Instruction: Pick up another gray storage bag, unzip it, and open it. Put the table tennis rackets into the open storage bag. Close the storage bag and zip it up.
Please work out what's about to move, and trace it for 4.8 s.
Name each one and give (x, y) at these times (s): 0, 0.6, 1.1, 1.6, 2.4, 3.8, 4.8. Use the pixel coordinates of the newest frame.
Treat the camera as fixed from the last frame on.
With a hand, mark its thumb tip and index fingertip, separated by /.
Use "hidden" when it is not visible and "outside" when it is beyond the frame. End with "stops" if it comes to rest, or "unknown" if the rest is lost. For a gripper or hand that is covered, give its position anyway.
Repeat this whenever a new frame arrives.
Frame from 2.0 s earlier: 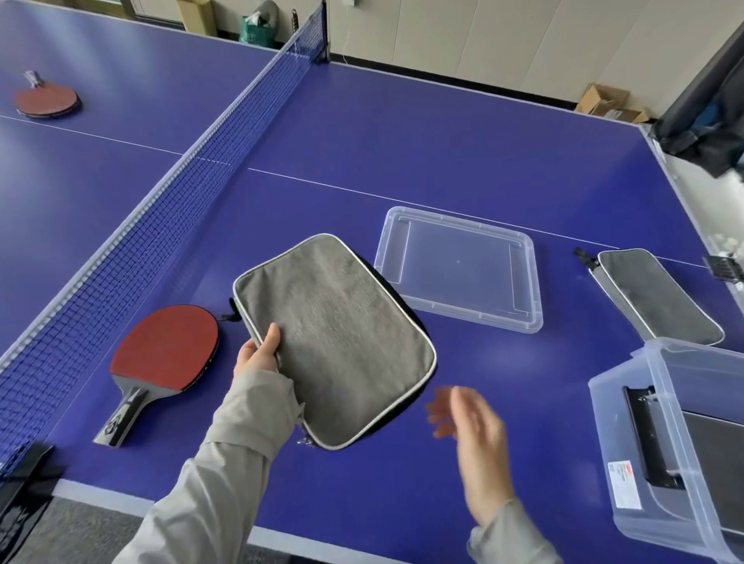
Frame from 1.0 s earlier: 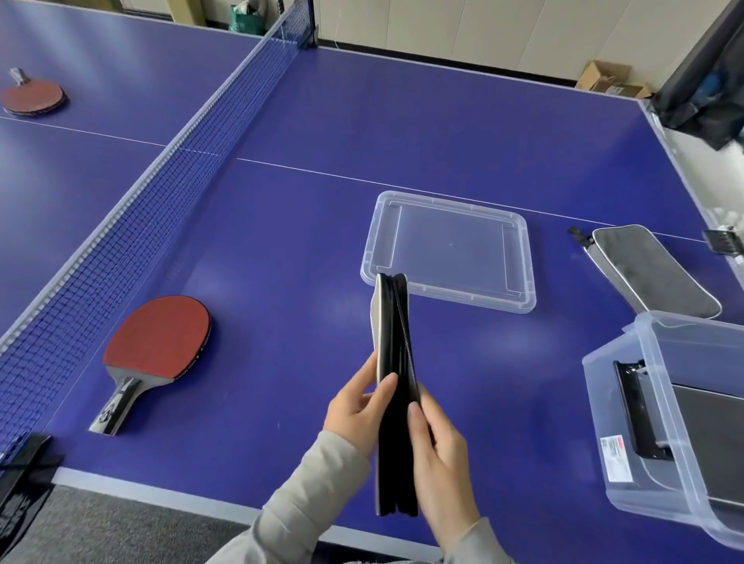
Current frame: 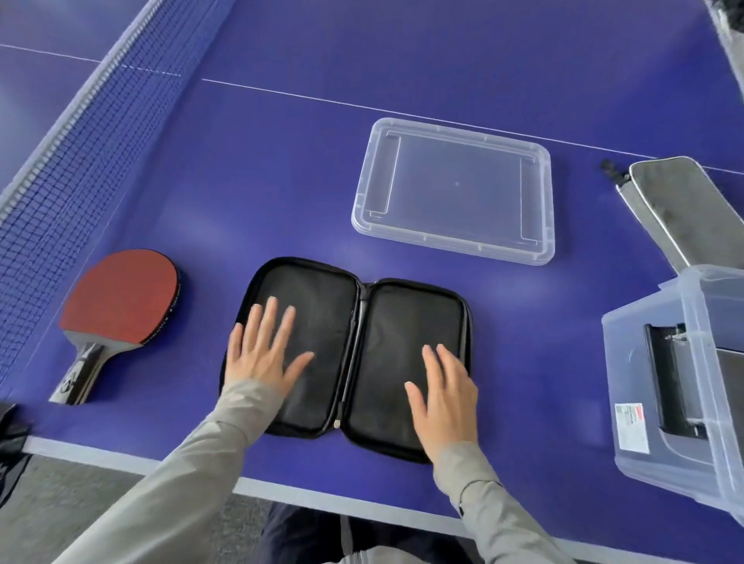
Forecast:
gray zippered racket bag: (351, 361) (350, 356) (350, 356) (350, 356) (350, 356) (343, 353) (415, 361)
red table tennis racket: (117, 307) (117, 307) (117, 307) (126, 307) (320, 304) (410, 339) hidden
left hand: (312, 349)/(287, 310) (287, 364)/(278, 325) (113, 376)/(70, 360) (105, 375)/(90, 370) (304, 370)/(287, 369) (264, 387)/(218, 381) (463, 477)/(467, 431)
right hand: (411, 387)/(429, 354) (373, 386)/(390, 345) (380, 398)/(402, 362) (386, 401)/(409, 369) (437, 414)/(457, 379) (479, 432)/(500, 398) (457, 374)/(472, 363)

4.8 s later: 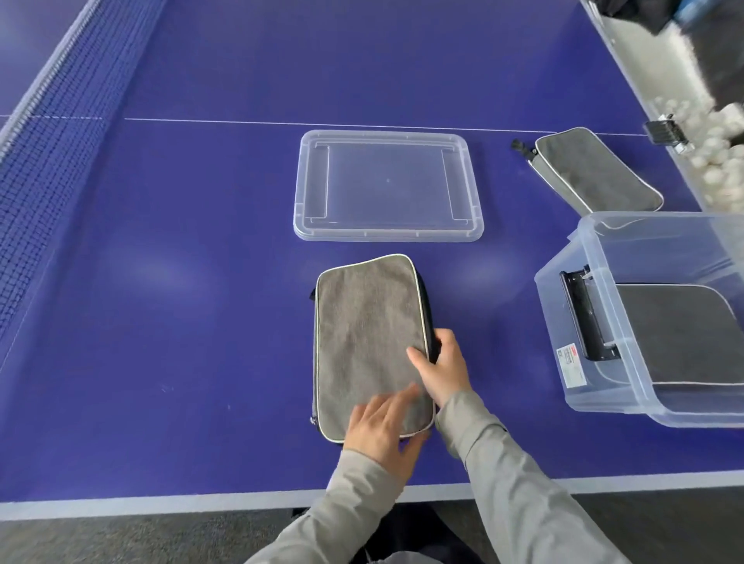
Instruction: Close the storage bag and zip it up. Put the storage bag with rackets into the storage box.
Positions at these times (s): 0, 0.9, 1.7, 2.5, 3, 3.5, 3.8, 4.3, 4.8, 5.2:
gray zippered racket bag: (372, 347) (379, 356) (374, 305) (355, 315) (353, 336) (312, 365) (295, 375) (290, 304) (317, 265) (405, 309)
left hand: (424, 437)/(421, 395) (362, 343)/(341, 341) (356, 306)/(323, 322) (323, 311)/(291, 310) (316, 330)/(299, 289) (294, 361)/(292, 291) (296, 364)/(303, 298) (258, 302)/(225, 284) (293, 304)/(287, 280) (258, 270)/(272, 250)
right hand: (408, 349)/(422, 337) (435, 357)/(432, 325) (387, 387)/(407, 388) (464, 356)/(467, 360) (439, 305)/(439, 302) (405, 269)/(402, 265) (358, 268)/(350, 265) (368, 329)/(392, 307) (383, 312)/(400, 303) (511, 356)/(511, 333)

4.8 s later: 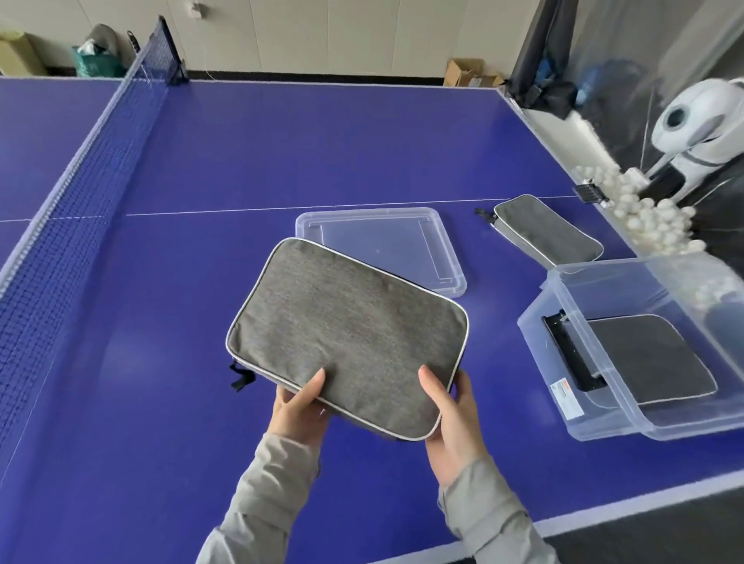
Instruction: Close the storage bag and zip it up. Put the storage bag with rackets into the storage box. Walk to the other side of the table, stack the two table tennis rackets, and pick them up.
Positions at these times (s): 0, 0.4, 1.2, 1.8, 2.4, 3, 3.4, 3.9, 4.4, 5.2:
gray zippered racket bag: (349, 337) (436, 368) outside (739, 323) (653, 346) (671, 346) (686, 356) (686, 356) hidden hidden
left hand: (334, 375)/(318, 354) (293, 348)/(302, 328) (665, 392)/(616, 342) (663, 343)/(615, 304) (614, 368)/(567, 345) (621, 364)/(575, 337) (661, 319)/(620, 302) (529, 555)/(485, 551) outside outside
right hand: (416, 372)/(423, 362) (531, 396)/(523, 376) outside outside (690, 352)/(693, 322) (705, 343)/(712, 313) (695, 315)/(682, 293) (586, 474)/(549, 450) outside outside

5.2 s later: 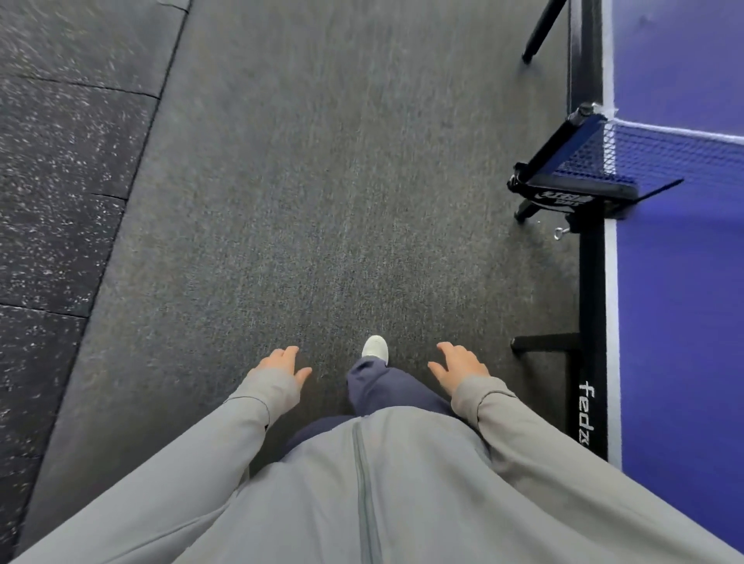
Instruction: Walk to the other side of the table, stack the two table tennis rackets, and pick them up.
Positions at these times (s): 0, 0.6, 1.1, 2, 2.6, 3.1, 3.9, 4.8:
left hand: (306, 365)/(293, 345) (333, 196)/(320, 191) (328, 57)/(318, 59) outside outside outside outside outside
right hand: (430, 361)/(439, 345) (422, 207)/(433, 203) (424, 91)/(436, 96) outside outside outside outside outside

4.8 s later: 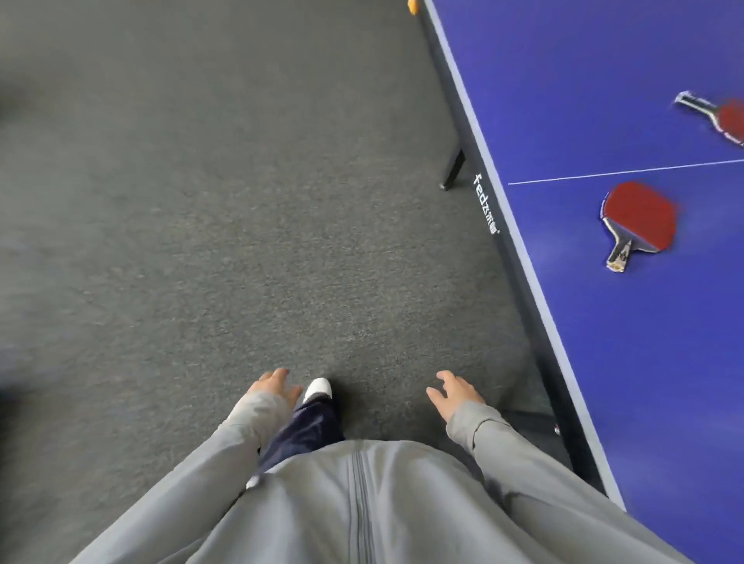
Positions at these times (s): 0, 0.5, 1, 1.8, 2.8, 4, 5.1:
red table tennis racket: (728, 120) (728, 120) (728, 120) (728, 120) (742, 116) (593, 129) (596, 127)
red table tennis racket: (637, 220) (637, 220) (637, 220) (655, 209) (712, 186) (621, 171) (602, 133)
left hand: (299, 383)/(286, 369) (373, 263)/(364, 250) (486, 206)/(482, 200) (585, 117)/(586, 120) (698, 115)/(696, 112) (557, 163)/(554, 148) (570, 141)/(563, 151)
right hand: (429, 387)/(438, 374) (458, 296)/(469, 292) (600, 238)/(616, 247) (621, 224)/(631, 236) (667, 194)/(680, 199) (589, 190)/(601, 197) (567, 152)/(574, 162)

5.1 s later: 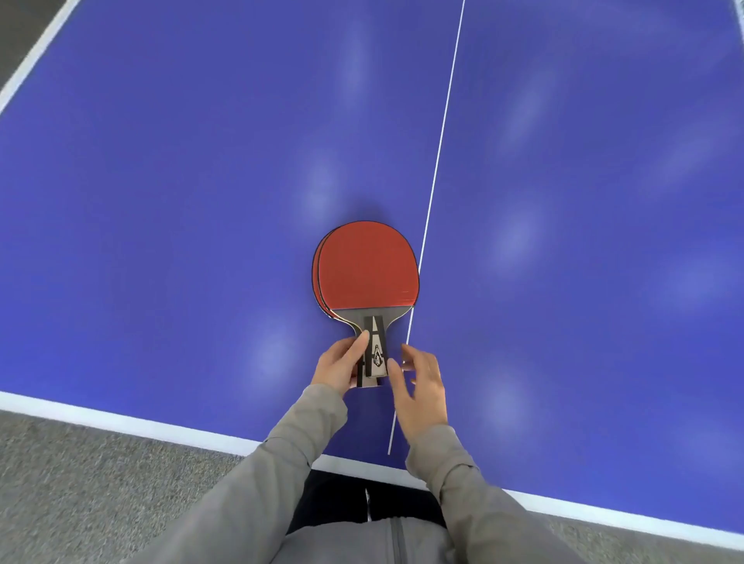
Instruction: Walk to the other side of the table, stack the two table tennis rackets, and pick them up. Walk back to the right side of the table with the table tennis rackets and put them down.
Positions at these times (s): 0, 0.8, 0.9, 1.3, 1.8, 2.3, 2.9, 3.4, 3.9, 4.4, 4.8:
red table tennis racket: (358, 279) (393, 299) (425, 316) (632, 472) outside outside outside outside outside outside outside
red table tennis racket: (369, 274) (378, 287) (402, 297) (561, 408) outside outside outside outside outside outside outside
left hand: (366, 335)/(372, 344) (379, 362)/(371, 356) (395, 376)/(390, 370) (525, 498)/(521, 488) outside outside outside outside outside outside outside
right hand: (389, 362)/(398, 346) (475, 483)/(498, 444) (493, 487)/(516, 451) outside outside outside outside outside outside outside outside

